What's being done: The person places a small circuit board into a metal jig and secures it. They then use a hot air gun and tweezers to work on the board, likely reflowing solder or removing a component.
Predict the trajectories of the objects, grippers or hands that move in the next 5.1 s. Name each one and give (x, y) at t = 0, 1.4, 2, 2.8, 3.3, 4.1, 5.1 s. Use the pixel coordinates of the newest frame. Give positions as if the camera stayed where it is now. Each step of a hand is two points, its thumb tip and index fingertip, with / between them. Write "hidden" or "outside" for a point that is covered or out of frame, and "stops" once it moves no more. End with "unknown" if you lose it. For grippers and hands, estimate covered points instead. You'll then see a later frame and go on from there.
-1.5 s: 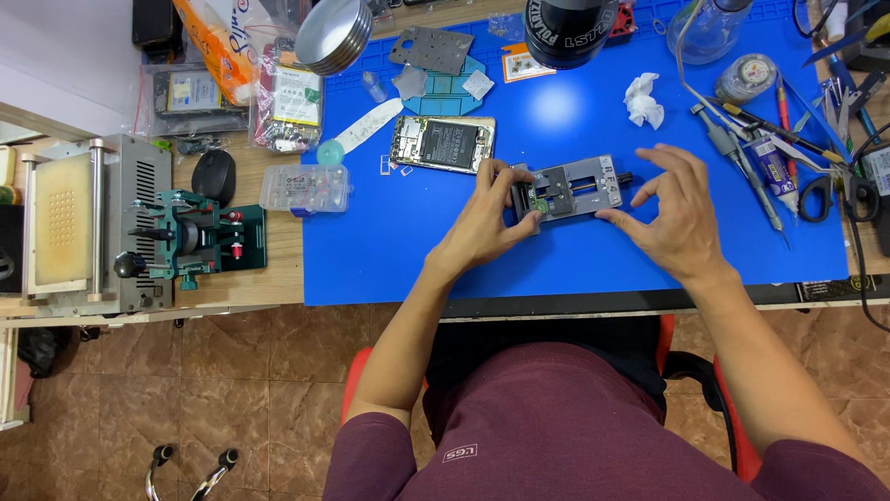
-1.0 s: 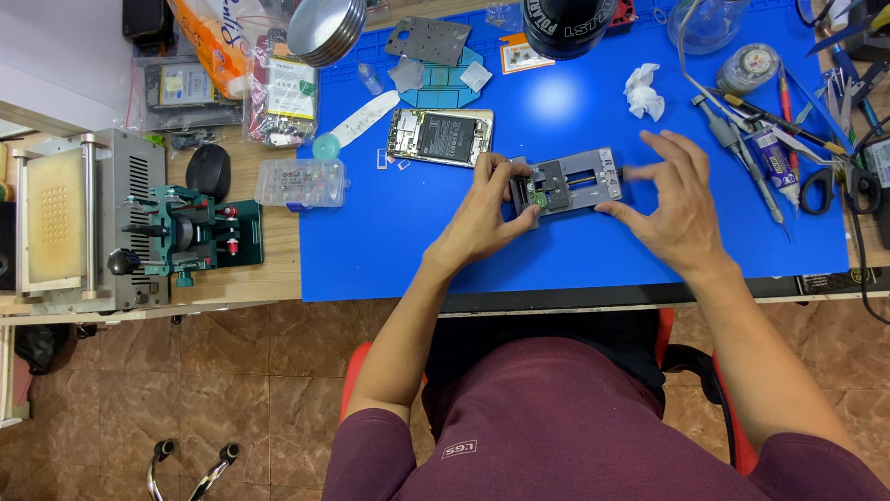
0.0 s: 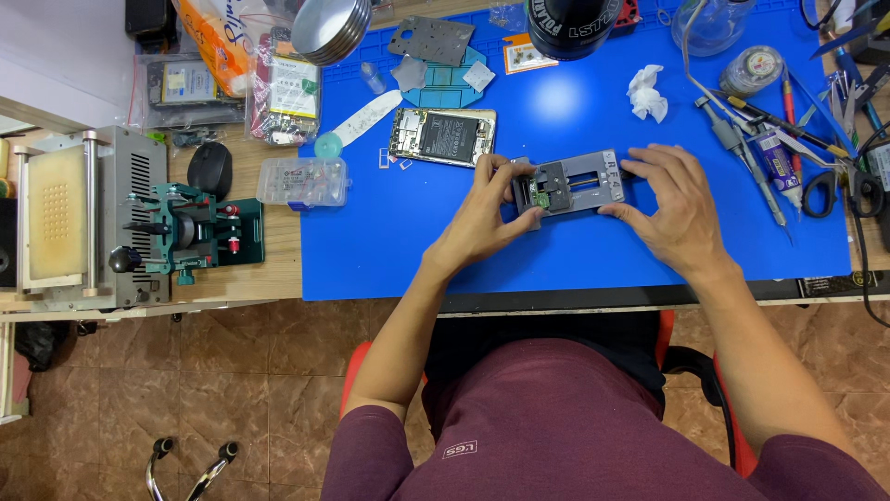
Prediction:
left hand: (540, 213)/(532, 167) (526, 182)/(536, 171) (541, 199)/(537, 173) (542, 235)/(535, 173) (540, 232)/(535, 173) (462, 174)/(464, 105) (467, 169)/(483, 92)
right hand: (600, 205)/(622, 162) (599, 212)/(624, 163) (598, 212)/(625, 164) (629, 181)/(626, 164) stops

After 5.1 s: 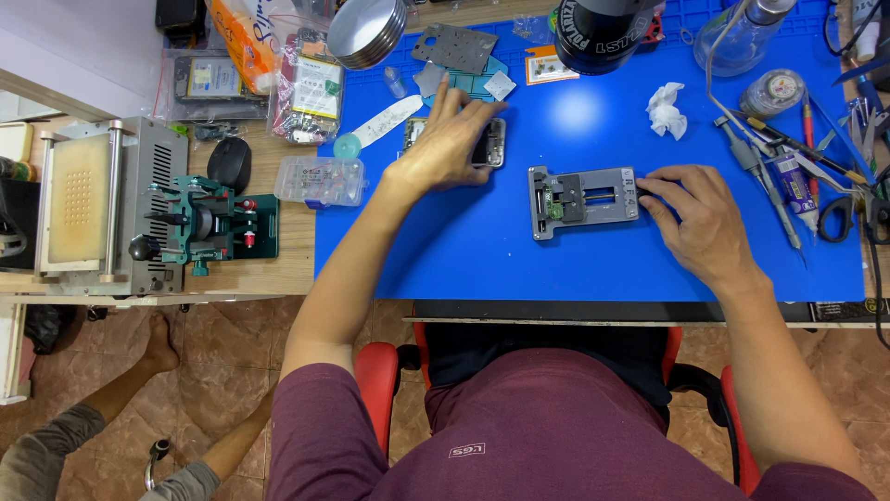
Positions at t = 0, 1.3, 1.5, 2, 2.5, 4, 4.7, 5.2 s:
grey metal circuit board jig: (584, 199) (584, 199) (540, 204) (540, 205) (533, 207) stops
opened smartphone with exposed battery: (456, 141) (418, 147) stops
purple-labelled flux syringe: (793, 182) (793, 182) (793, 182) (793, 182) hidden (574, 150) (569, 156) (570, 160)
left hand: (485, 176)/(506, 102) (325, 133)/(329, 110) (334, 155)/(336, 132) (380, 166)/(386, 148) (411, 176)/(420, 158) (522, 253)/(494, 164) stops
right hand: (644, 198)/(642, 178) (597, 204)/(596, 175) (569, 223)/(574, 172) (543, 234)/(555, 171) (731, 151)/(766, 136) (580, 122)/(568, 172) (573, 134)/(562, 179) (574, 133)/(566, 180)

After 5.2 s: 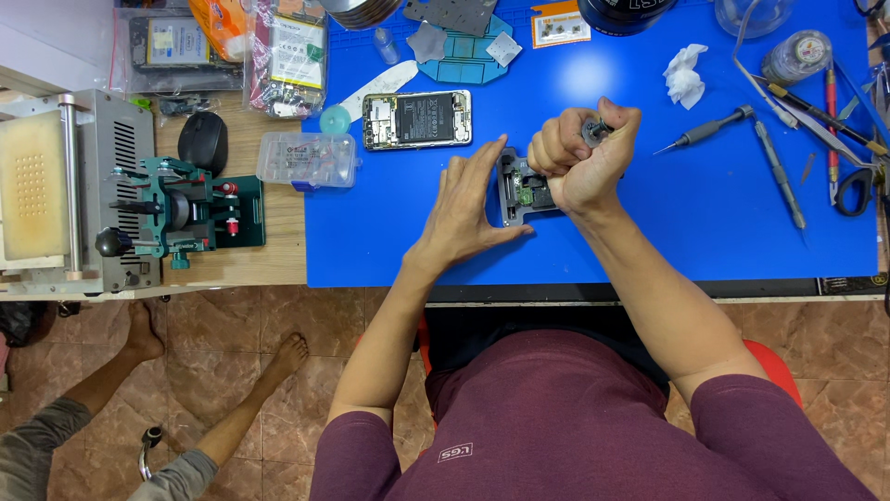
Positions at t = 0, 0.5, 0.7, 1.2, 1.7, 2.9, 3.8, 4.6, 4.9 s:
purple-labelled flux syringe: (594, 132) (595, 133) (599, 129) (584, 134) (583, 134) (580, 154) (581, 155) (675, 173) (697, 168)
right hand: (603, 102)/(590, 155) (607, 102)/(589, 155) (610, 97)/(591, 152) (593, 103)/(580, 156) (590, 106)/(580, 157) (586, 130)/(577, 177) (588, 132)/(579, 178) (649, 169)/(674, 160) (741, 152)/(750, 137)

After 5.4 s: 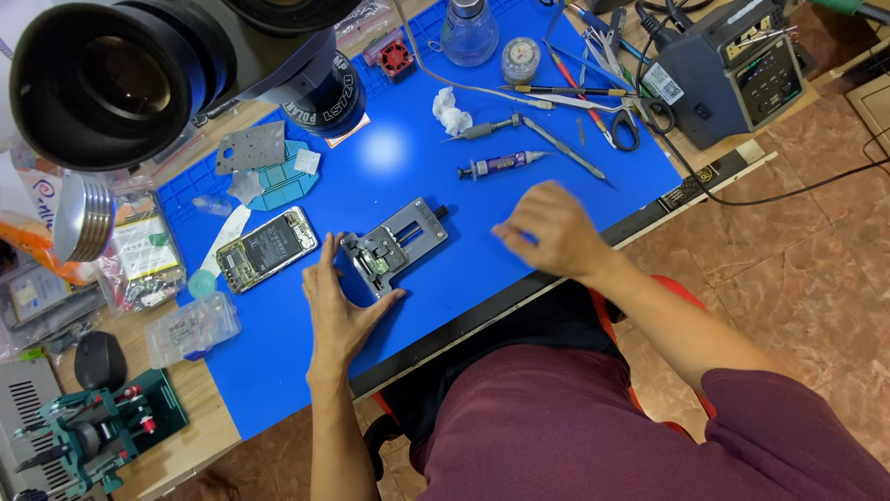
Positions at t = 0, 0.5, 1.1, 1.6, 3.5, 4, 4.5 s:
curved metal tweezers: (570, 102) (569, 103) (456, 273) (350, 304) (286, 286) (296, 287) (302, 286)
left hand: (404, 298)/(328, 233) (402, 296)/(328, 234) (419, 304)/(397, 252) (358, 298)/(365, 290) (295, 286)/(266, 271) (308, 290)/(268, 275) (312, 290)/(284, 273)
right hand: (496, 226)/(514, 233) (592, 112)/(599, 98) (489, 261)/(506, 257) (445, 233)/(452, 241) unknown

